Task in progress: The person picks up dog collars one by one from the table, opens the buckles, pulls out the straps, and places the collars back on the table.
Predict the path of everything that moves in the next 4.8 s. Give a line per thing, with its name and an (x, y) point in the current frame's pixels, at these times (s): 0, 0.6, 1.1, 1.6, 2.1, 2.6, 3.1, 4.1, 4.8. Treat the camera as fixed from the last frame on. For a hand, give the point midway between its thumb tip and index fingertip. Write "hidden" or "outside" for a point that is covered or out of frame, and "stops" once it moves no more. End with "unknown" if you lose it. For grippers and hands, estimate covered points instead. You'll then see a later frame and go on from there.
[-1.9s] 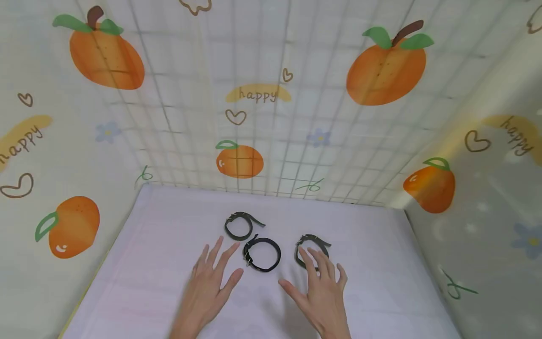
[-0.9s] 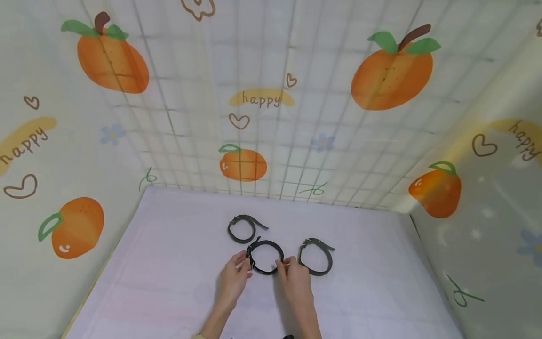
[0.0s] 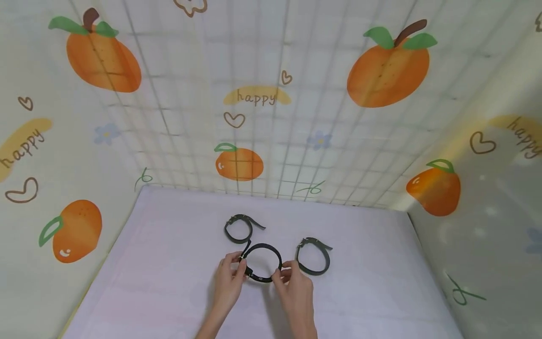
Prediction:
black dog collar: (262, 263) (263, 271) (268, 292) (268, 297) (273, 295) (270, 298) (272, 297) (266, 297) (272, 302)
left hand: (263, 253) (269, 264) (278, 280) (277, 284) (277, 281) (281, 286) (272, 279) (282, 286) (290, 297)
right hand: (297, 264) (295, 264) (281, 280) (280, 286) (285, 285) (285, 289) (292, 286) (291, 287) (289, 291)

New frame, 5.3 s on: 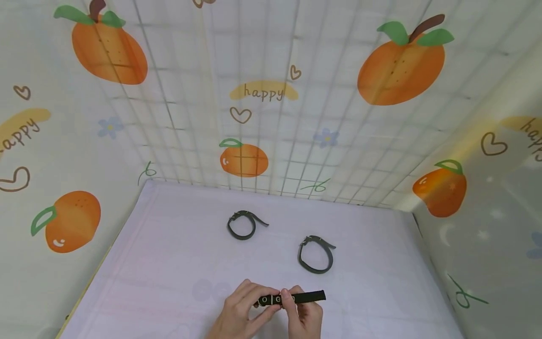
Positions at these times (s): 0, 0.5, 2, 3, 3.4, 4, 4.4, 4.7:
left hand: (297, 295) (291, 285) (290, 292) (279, 293) (281, 295) (279, 300) (281, 297) (277, 291)

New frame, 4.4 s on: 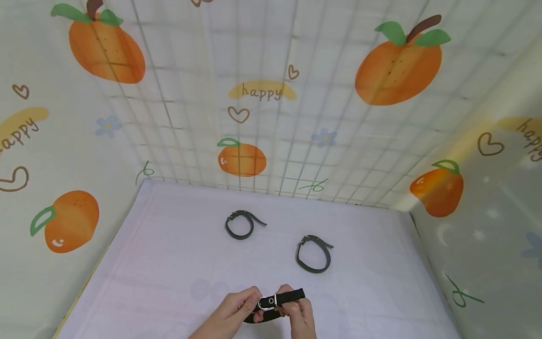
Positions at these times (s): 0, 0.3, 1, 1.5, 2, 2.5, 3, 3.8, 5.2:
black dog collar: (268, 307) (269, 300) (268, 296) (272, 294) (269, 286) (271, 225) (275, 208) stops
left hand: (279, 296) (275, 291) (280, 283) (278, 280) (250, 235) (232, 207) (239, 196) (242, 199) (292, 212)
right hand: (297, 295) (306, 284) (303, 277) (309, 275) (336, 243) (348, 215) (343, 209) (343, 210) (332, 227)

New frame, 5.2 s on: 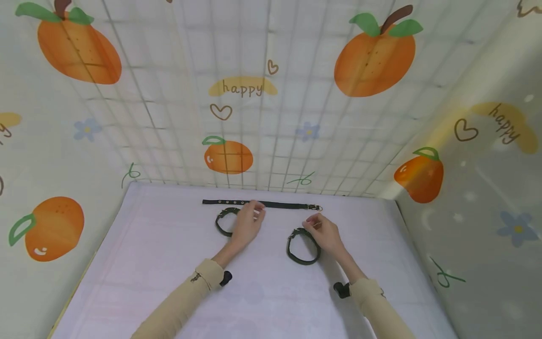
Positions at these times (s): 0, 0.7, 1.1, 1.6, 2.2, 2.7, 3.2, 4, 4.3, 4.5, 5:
olive green dog collar: (303, 246) (302, 245) (296, 242) (281, 243) (273, 246) (271, 248) (271, 249) (270, 250) stops
left hand: (281, 207) (307, 233) (301, 229) (293, 226) (283, 234) (281, 234) (277, 233) (277, 235) (280, 238) (279, 238) (273, 233)
right hand: (321, 220) (319, 227) (312, 223) (295, 230) (285, 234) (283, 237) (283, 239) stops

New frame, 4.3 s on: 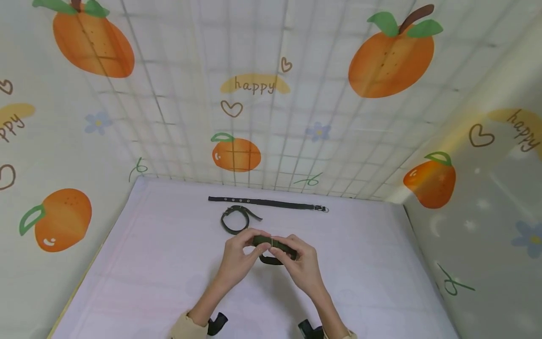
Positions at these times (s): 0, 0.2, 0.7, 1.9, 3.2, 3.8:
olive green dog collar: (274, 249) (274, 249) (273, 252) (268, 254) stops
left hand: (287, 238) (286, 238) (280, 233) (289, 250) (285, 247) (289, 251)

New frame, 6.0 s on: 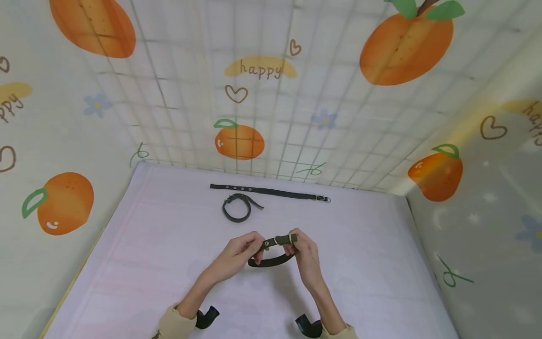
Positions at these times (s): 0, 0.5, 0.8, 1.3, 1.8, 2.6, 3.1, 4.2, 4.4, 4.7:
olive green dog collar: (273, 251) (272, 253) (271, 262) (269, 253) (269, 228) (269, 233) stops
left hand: (282, 244) (280, 243) (269, 235) (241, 210) (224, 212) (226, 221) (225, 220) (247, 199) stops
right hand: (306, 239) (309, 238) (318, 232) (334, 217) (349, 224) (341, 229) (346, 230) (281, 207) (271, 209) (266, 210)

